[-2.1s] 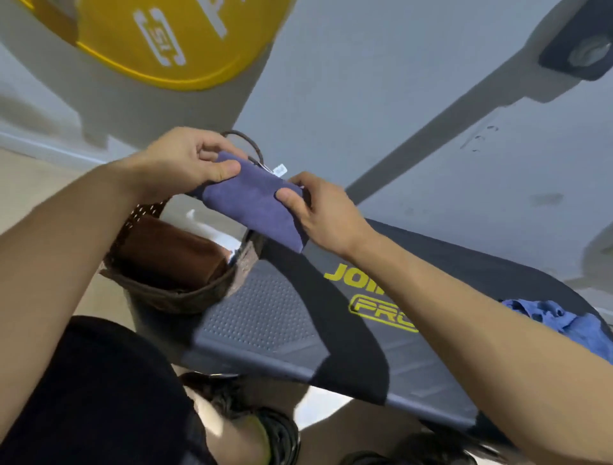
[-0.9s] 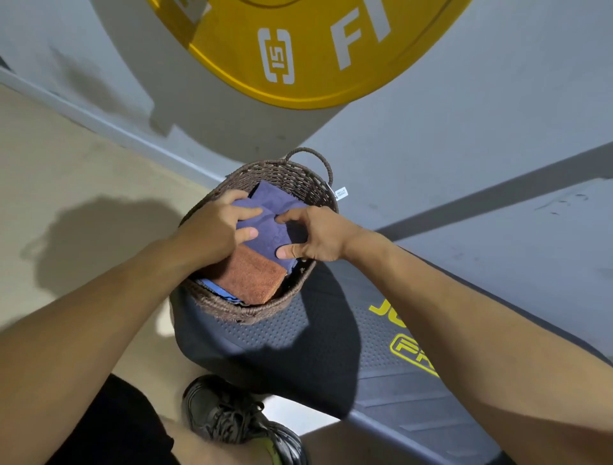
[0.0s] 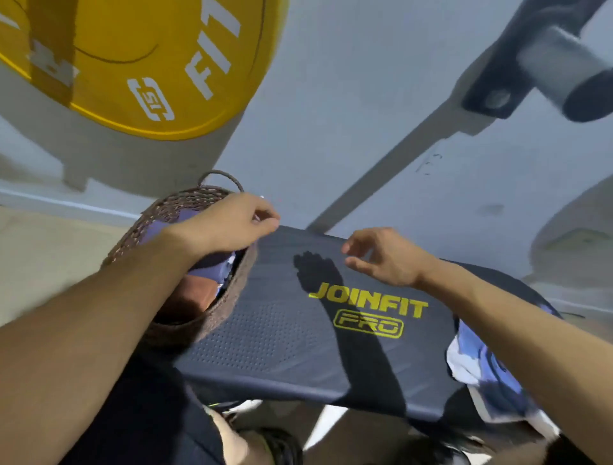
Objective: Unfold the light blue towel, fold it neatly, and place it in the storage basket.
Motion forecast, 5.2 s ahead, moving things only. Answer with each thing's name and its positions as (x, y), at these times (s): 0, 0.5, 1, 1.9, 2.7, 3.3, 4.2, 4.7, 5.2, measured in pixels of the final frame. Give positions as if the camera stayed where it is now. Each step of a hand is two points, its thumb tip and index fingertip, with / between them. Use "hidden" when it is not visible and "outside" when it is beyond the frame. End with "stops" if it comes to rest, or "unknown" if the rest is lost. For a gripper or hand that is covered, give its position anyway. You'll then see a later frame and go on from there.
light blue towel: (488, 362) (488, 362) (494, 343) (398, 320) (390, 292) (385, 296) (377, 367) (347, 344) (372, 344)
left hand: (274, 221)/(278, 222) (488, 349)/(477, 326) (557, 381)/(523, 341) (434, 302)/(432, 297) (369, 250)/(363, 248) (341, 249)/(340, 246) (444, 367)/(410, 359) (358, 323)/(329, 334) (356, 302)/(313, 302)
right hand: (348, 261)/(347, 257) (542, 352)/(541, 350) (540, 350)/(540, 348) (450, 333)/(439, 299) (454, 267)/(464, 285) (470, 282)/(479, 286) (461, 375)/(456, 341) (446, 348)/(461, 351) (476, 351)/(491, 341)

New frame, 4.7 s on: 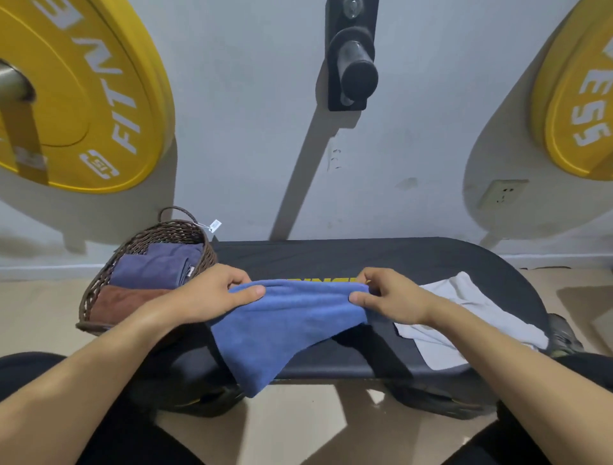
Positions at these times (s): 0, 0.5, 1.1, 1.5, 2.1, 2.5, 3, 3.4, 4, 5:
light blue towel: (285, 318) (309, 308) (311, 321) (313, 333) (319, 282) (319, 316) (326, 308) (317, 333) (316, 316) (311, 304)
left hand: (264, 288)/(245, 303) (261, 272)/(229, 280) (265, 302)/(253, 301) (301, 331)/(289, 313) (285, 302)/(284, 278) (311, 307)/(309, 295) (329, 325)/(310, 334) (316, 310)/(320, 294) (302, 306)/(298, 296) (269, 250)/(251, 246)
right hand: (349, 297)/(362, 297) (380, 296)/(395, 286) (378, 280)/(394, 287) (347, 333)/(337, 316) (377, 272)/(379, 266) (356, 293)/(373, 283) (347, 276)/(348, 267) (354, 301)/(366, 279) (370, 266)/(382, 275) (370, 248)/(369, 250)

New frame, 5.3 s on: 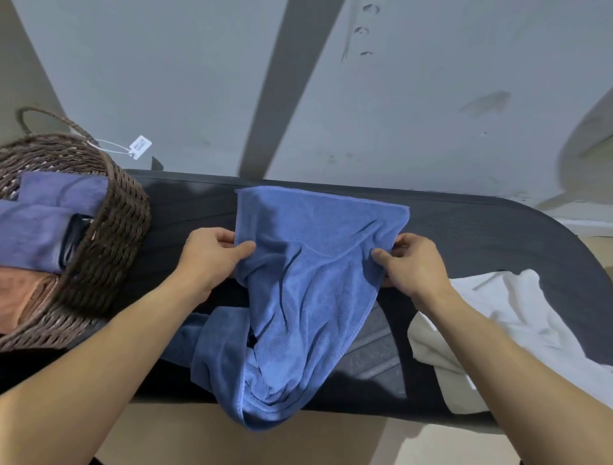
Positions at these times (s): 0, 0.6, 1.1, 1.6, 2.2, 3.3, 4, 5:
light blue towel: (295, 297) (300, 297) (299, 291) (299, 289) (291, 350) (322, 301) (314, 286) (320, 300)
left hand: (253, 245)/(246, 245) (254, 316)/(230, 307) (261, 362)/(248, 347) (265, 371)/(246, 360) outside/(254, 460) (219, 254)/(229, 270) (259, 333)/(251, 338) (231, 335)/(220, 342)
right hand: (372, 250)/(377, 251) (386, 256)/(390, 247) (304, 372)/(302, 372) (262, 403)/(267, 352) (297, 407)/(320, 415) (425, 264)/(419, 261) (363, 372)/(377, 367) (410, 357)/(414, 354)

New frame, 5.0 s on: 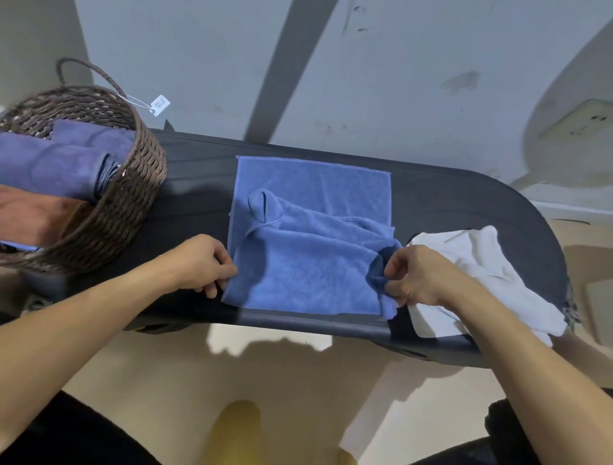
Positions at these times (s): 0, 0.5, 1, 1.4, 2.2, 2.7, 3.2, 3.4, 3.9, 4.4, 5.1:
light blue towel: (314, 242) (297, 245) (279, 246) (275, 239) (267, 244) (248, 238) (236, 232) (243, 233) (261, 236) (270, 239) (269, 238)
left hand: (237, 270)/(227, 275) (234, 291)/(209, 289) (206, 279)/(198, 284) (203, 286)/(189, 291) (199, 296)/(179, 310) (180, 303)/(169, 302) (166, 279)/(141, 284) (195, 251)/(190, 249) (247, 308)/(240, 288) (247, 301)/(238, 288) (247, 209)/(237, 190)
right hand: (387, 287)/(390, 285) (309, 216)/(309, 216) (250, 193)/(256, 190) (248, 157)/(248, 158) (237, 155)/(242, 153) (213, 140)/(223, 142) (238, 142)/(242, 141) (310, 202)/(309, 199) (317, 314)/(333, 312) (349, 325)/(357, 330) (322, 212)/(328, 211)

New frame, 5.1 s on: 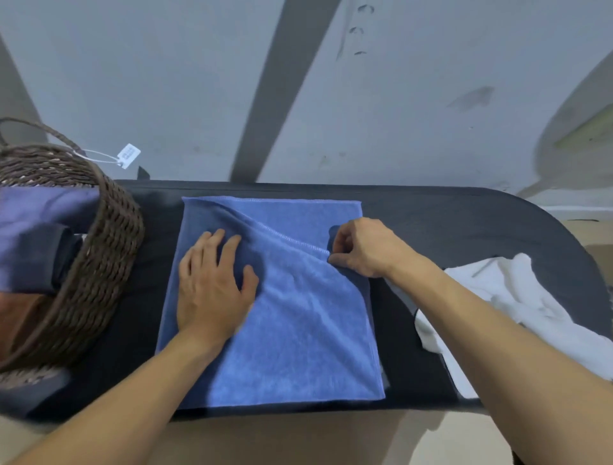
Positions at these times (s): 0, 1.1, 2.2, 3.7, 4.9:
light blue towel: (274, 297) (274, 298) (274, 289) (274, 284) (278, 328)
left hand: (245, 267)/(230, 244) (218, 205)/(216, 203) (197, 196)/(189, 189) (272, 390)/(270, 360) (197, 430)/(191, 436)
right hand: (331, 258)/(339, 257) (351, 197)/(357, 202) (345, 186)/(354, 185) (350, 353)/(347, 347) (374, 377)/(393, 398)

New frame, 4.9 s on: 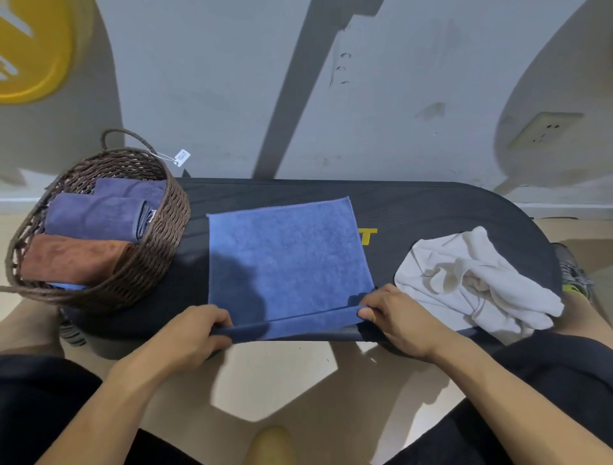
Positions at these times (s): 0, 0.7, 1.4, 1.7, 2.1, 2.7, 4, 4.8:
light blue towel: (287, 270) (298, 293) (298, 288) (296, 282) (298, 281) (297, 280) (288, 291) (354, 286)
left hand: (229, 340)/(225, 340) (239, 319)/(232, 320) (231, 281)/(232, 291) (225, 265)/(228, 265) (222, 255)/(224, 260) (226, 251)/(221, 255) (332, 295)/(322, 264) (338, 289)/(324, 258)
right hand: (358, 307)/(372, 323) (367, 315)/(370, 308) (373, 271)/(378, 277) (367, 261)/(373, 272) (375, 257)/(377, 268) (369, 256)/(377, 263) (365, 297)/(378, 292) (417, 253)/(421, 266)

